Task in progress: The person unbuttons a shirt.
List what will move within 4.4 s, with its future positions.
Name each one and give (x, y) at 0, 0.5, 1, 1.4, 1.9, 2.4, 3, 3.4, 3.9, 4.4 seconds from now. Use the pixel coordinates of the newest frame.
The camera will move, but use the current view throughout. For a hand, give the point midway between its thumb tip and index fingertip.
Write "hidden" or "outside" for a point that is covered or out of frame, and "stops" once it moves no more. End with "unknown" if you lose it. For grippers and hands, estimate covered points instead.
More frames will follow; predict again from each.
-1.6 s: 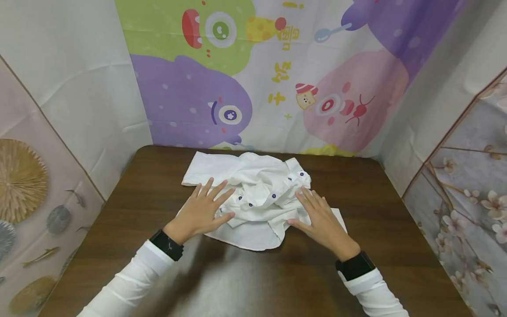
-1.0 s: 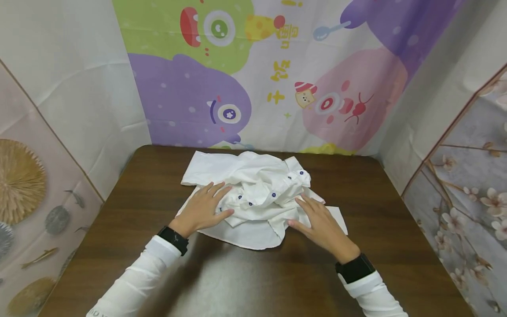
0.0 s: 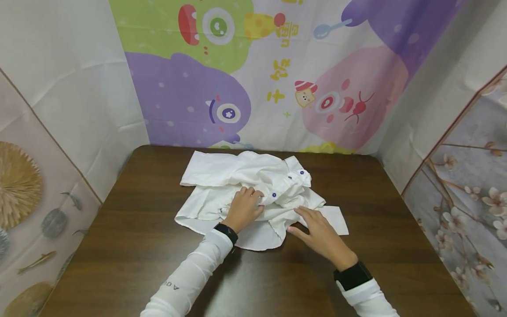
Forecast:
white shirt with blue buttons: (258, 197) (259, 196) (253, 210) (252, 215) (251, 216) (251, 215) (254, 213) (253, 217) stops
left hand: (259, 198) (253, 191) (240, 215) (236, 241) (236, 245) (235, 245) (233, 202) (240, 182) (231, 195) (236, 179)
right hand: (288, 216) (288, 216) (294, 212) (299, 200) (290, 189) (288, 189) (286, 178) (283, 183) (294, 186) (300, 180)

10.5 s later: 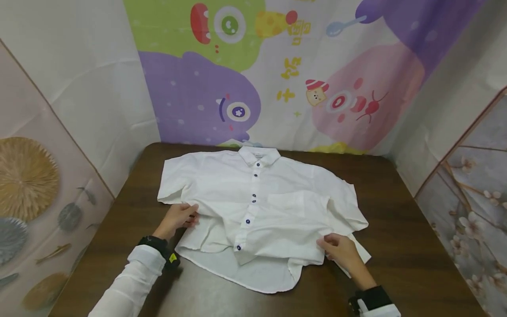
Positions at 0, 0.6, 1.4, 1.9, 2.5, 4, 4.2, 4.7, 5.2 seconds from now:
white shirt with blue buttons: (255, 216) (257, 218) (254, 226) (259, 225) (259, 226) (261, 231) stops
left hand: (199, 207) (194, 184) (201, 211) (232, 219) (215, 249) (190, 299) (219, 305) (238, 301) (241, 314)
right hand: (314, 237) (325, 222) (308, 240) (292, 235) (307, 268) (337, 296) (309, 300) (273, 303) (271, 296)

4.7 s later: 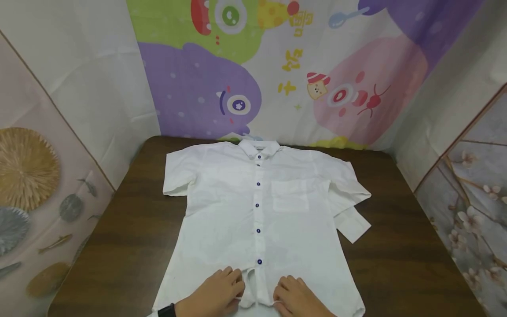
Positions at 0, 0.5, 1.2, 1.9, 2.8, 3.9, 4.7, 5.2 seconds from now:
left hand: (237, 291) (240, 304) (241, 271) (243, 249) (256, 225) (269, 205) (270, 209) (270, 209)
right hand: (272, 294) (269, 287) (264, 257) (257, 253) (267, 225) (277, 202) stops

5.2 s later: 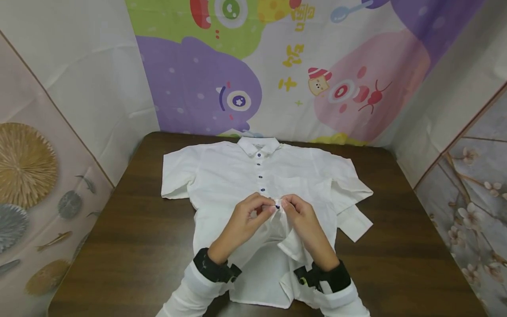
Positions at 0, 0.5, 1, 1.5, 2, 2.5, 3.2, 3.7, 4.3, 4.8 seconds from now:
left hand: (271, 206) (266, 210) (252, 234) (251, 245) (252, 245) (251, 216) (263, 192) (260, 193) (264, 197) (265, 197)
right hand: (277, 200) (281, 203) (282, 235) (268, 233) (263, 228) (265, 208) (268, 192) stops

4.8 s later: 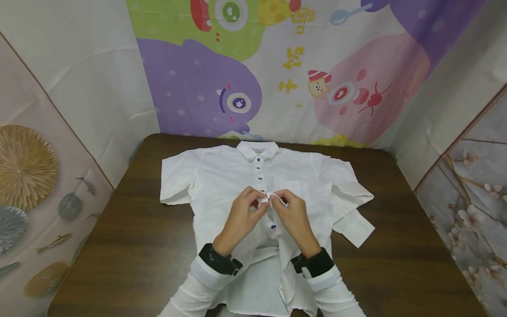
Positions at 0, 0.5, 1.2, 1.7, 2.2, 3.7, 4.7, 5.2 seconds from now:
left hand: (265, 199) (265, 200) (250, 217) (246, 233) (248, 234) (267, 182) (265, 189) (264, 190)
right hand: (268, 194) (271, 196) (281, 210) (291, 215) (263, 208) (270, 182) (271, 185) (271, 187)

